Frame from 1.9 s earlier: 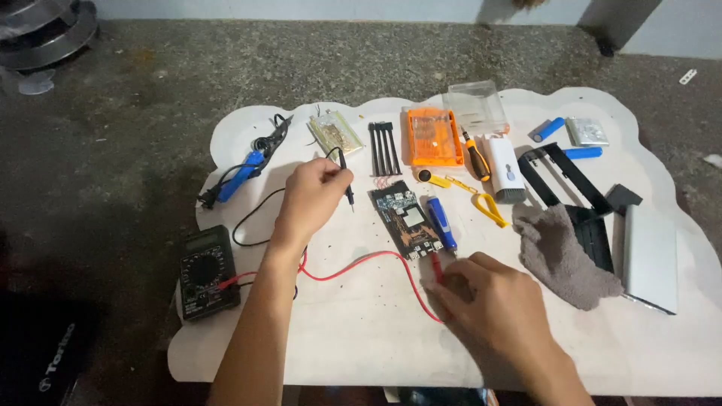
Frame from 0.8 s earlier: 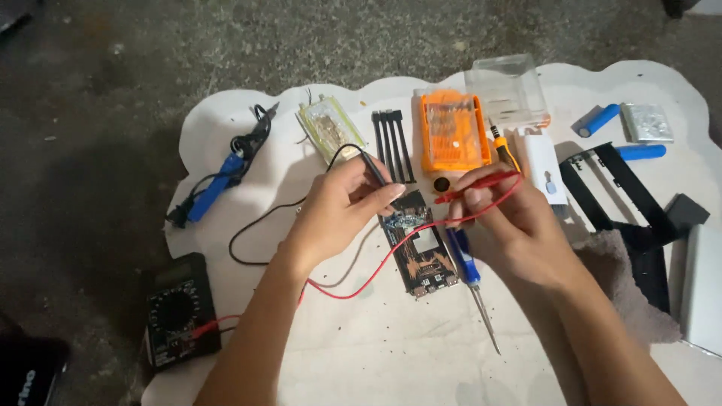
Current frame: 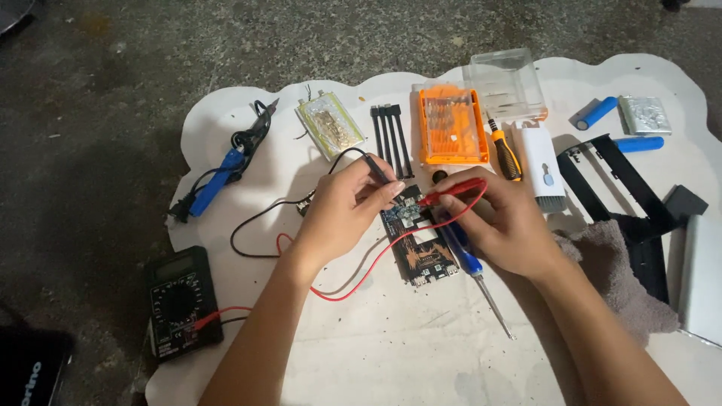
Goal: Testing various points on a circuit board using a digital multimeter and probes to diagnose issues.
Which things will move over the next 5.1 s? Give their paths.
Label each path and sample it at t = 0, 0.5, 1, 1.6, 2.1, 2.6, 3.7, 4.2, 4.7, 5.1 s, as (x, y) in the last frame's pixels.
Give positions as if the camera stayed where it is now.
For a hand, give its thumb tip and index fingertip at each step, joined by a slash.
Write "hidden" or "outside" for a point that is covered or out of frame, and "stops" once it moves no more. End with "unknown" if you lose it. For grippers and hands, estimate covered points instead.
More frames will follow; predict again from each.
black multimeter probe: (379, 173) (362, 160) (345, 169) (362, 194) (334, 201) (328, 196) (327, 192) (314, 171) (334, 178) (334, 181)
red multimeter probe: (451, 192) (454, 186) (445, 192) (465, 242) (449, 243) (437, 228) (423, 226) (403, 203) (394, 211) (391, 209)
small blue circuit board: (406, 212) (396, 201) (383, 207) (380, 205) (359, 211) (353, 214) (349, 222) stops
left hand: (397, 187)/(393, 185) (379, 165)/(372, 164) (352, 182)/(366, 179) (376, 215)/(378, 194) (352, 198)/(352, 198) (353, 204)/(322, 214) (349, 216)/(328, 208) (339, 159)/(350, 175) (347, 175)/(327, 187) (347, 171)/(318, 184)
right hand: (448, 201)/(438, 189) (419, 215)/(418, 192) (414, 224)/(410, 214) (421, 271)/(424, 267) (421, 254)/(411, 243) (426, 232)/(406, 216) (415, 227)/(405, 226) (391, 214)/(382, 206) (384, 220)/(380, 213) (380, 217)/(379, 212)

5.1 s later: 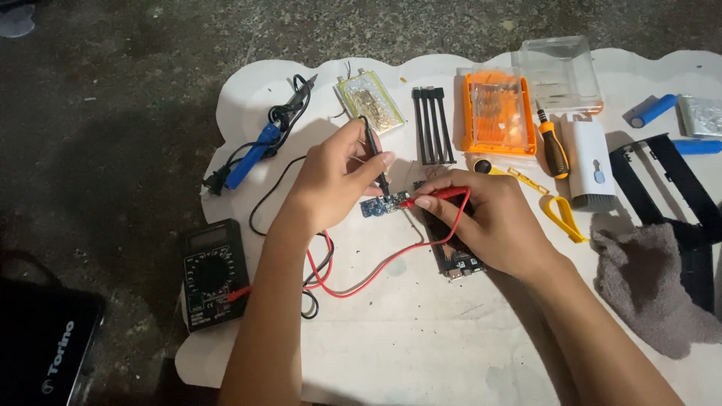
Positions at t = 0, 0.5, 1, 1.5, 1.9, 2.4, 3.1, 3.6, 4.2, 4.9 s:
black multimeter probe: (377, 164) (378, 163) (386, 167) (372, 166) (363, 166) (365, 166) (366, 170) (366, 169) (364, 168) (353, 167)
red multimeter probe: (433, 196) (434, 197) (431, 200) (430, 200) (422, 204) (419, 207) (416, 209) stops
left hand: (392, 154)/(360, 165) (391, 158)/(368, 166) (399, 165)/(378, 171) (388, 164)/(364, 173) (378, 165)/(362, 172) (378, 158)/(361, 169) (378, 162)/(363, 172) (380, 160)/(358, 169) (378, 158)/(376, 141) (370, 164)/(351, 169)
right hand: (422, 203)/(419, 199) (421, 201)/(420, 205) (422, 205)/(420, 202) (420, 206)/(419, 198) (411, 211)/(406, 203) (409, 215)/(403, 204) (407, 218)/(398, 204) (405, 219)/(396, 208) (406, 220)/(395, 209) (411, 219)/(392, 210)

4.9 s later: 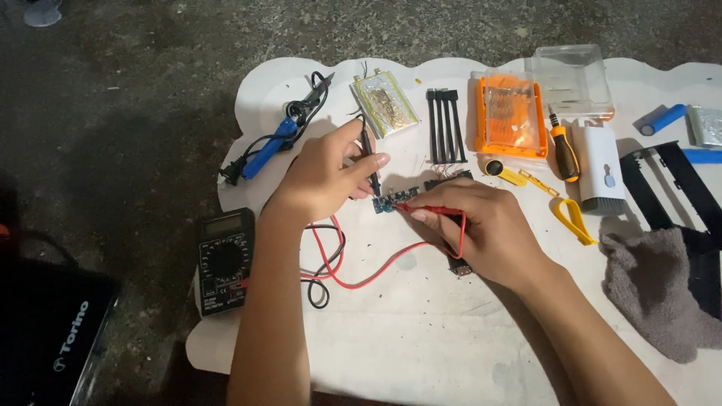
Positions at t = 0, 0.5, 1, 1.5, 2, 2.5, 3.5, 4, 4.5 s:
left hand: (386, 159)/(368, 164) (381, 153)/(375, 144) (382, 153)/(373, 151) (384, 155)/(358, 163) (381, 152)/(361, 157) (382, 152)/(357, 159) (385, 154)/(367, 135) (387, 154)/(356, 156) (388, 155)/(364, 157)
right hand: (426, 214)/(407, 204) (411, 215)/(400, 204) (413, 214)/(402, 200) (411, 214)/(400, 201) (413, 214)/(403, 200) (409, 214)/(399, 202) (417, 213)/(399, 204) (410, 219)/(397, 202) (407, 223)/(397, 205)

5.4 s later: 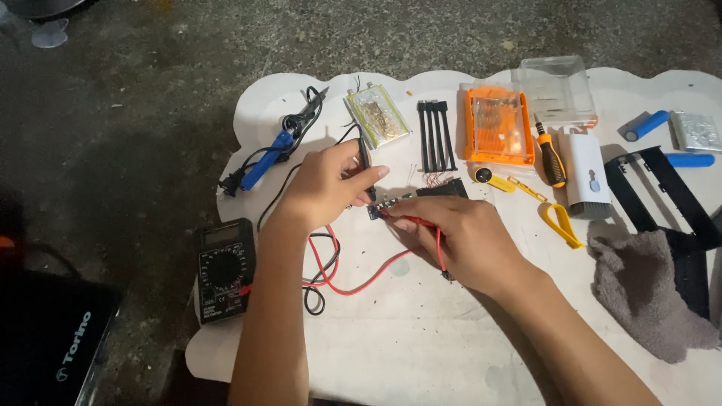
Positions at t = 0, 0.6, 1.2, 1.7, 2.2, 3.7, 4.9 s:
black multimeter probe: (367, 168) (343, 143) (332, 150) (363, 153) (379, 147) (396, 164) (394, 166)
red multimeter probe: (411, 219) (426, 207) (430, 205) (437, 200) (445, 194) stops
small black circuit board: (346, 199) (346, 199) (354, 186) (384, 193) (402, 196) stops
left hand: (384, 172)/(376, 172) (360, 145)/(329, 166) (343, 136)/(331, 155) (376, 145)/(369, 157) (394, 135)/(388, 147) (404, 167)/(406, 167) (398, 169)/(403, 170)
right hand: (399, 227)/(388, 211) (418, 214)/(409, 201) (421, 205)/(411, 196) (427, 202)/(418, 190) (438, 198)/(430, 190) stops

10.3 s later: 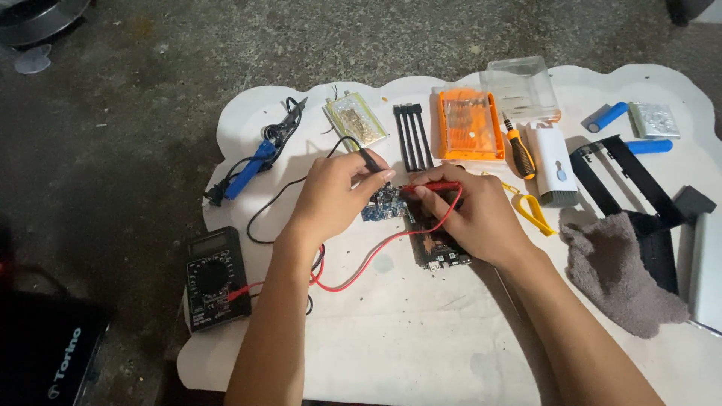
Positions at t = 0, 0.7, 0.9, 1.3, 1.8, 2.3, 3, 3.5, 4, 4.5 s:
red multimeter probe: (431, 187) (428, 186) (427, 186) (403, 163) (401, 161) (400, 165) (406, 164) (407, 165) (409, 169) (407, 163)
right hand: (419, 191)/(415, 184) (416, 191)/(413, 183) (416, 191)/(413, 183) (400, 171)/(412, 166) (404, 176)/(414, 169) (402, 177)/(419, 175) (397, 174)/(425, 183) (396, 177)/(401, 176) (395, 190)/(388, 170) (396, 174)/(412, 172)

